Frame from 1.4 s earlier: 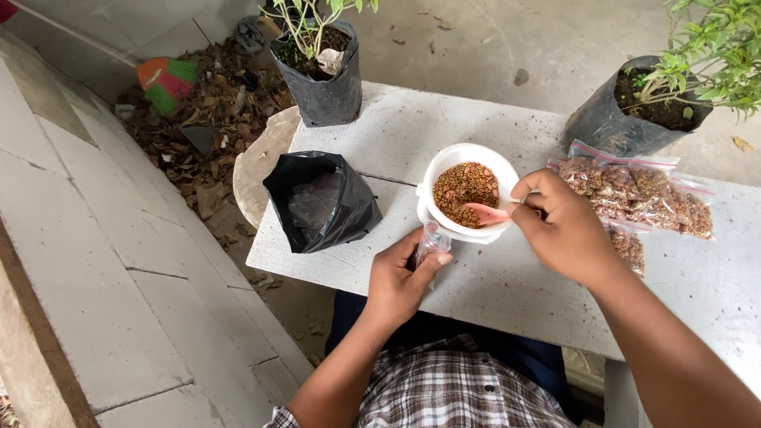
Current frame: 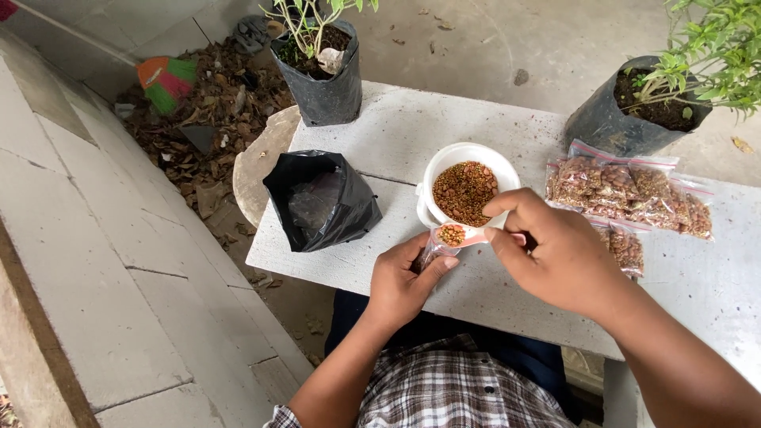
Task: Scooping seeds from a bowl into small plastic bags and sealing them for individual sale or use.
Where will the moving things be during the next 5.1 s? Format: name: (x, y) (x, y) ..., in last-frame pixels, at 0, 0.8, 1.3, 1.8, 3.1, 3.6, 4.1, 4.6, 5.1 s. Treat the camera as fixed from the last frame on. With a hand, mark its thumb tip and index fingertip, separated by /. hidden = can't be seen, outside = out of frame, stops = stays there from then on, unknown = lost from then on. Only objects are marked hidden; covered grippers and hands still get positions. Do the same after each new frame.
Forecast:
small pink plastic spoon: (473, 237) (500, 202) (489, 211) (498, 203) (459, 242) (502, 189) (480, 213) (492, 209) (486, 214)
left hand: (454, 260)/(450, 240) (444, 260)/(435, 225) (437, 253)/(422, 225) (441, 256)/(437, 229) (453, 265)/(439, 232) (447, 260)/(427, 229) (440, 253)/(435, 229) (448, 262)/(440, 233) (448, 264)/(441, 233)
right hand: (493, 237)/(492, 208) (514, 209)/(512, 185) (511, 201)/(505, 188) (528, 202)/(526, 187) (485, 255)/(462, 245) (516, 191)/(516, 192) (499, 208)/(496, 211) (518, 205)/(515, 210) (521, 208)/(519, 213)

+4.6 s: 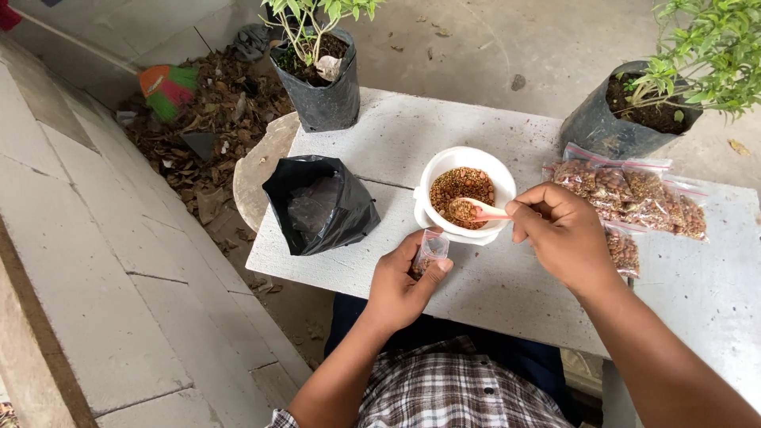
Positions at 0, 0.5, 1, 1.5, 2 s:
small pink plastic spoon: (486, 213) (481, 218) (468, 239) (459, 242) (459, 241)
right hand: (512, 208)/(509, 213) (515, 212)/(513, 216) (493, 232)/(482, 234) (483, 241)/(477, 243) (481, 247)/(470, 257)

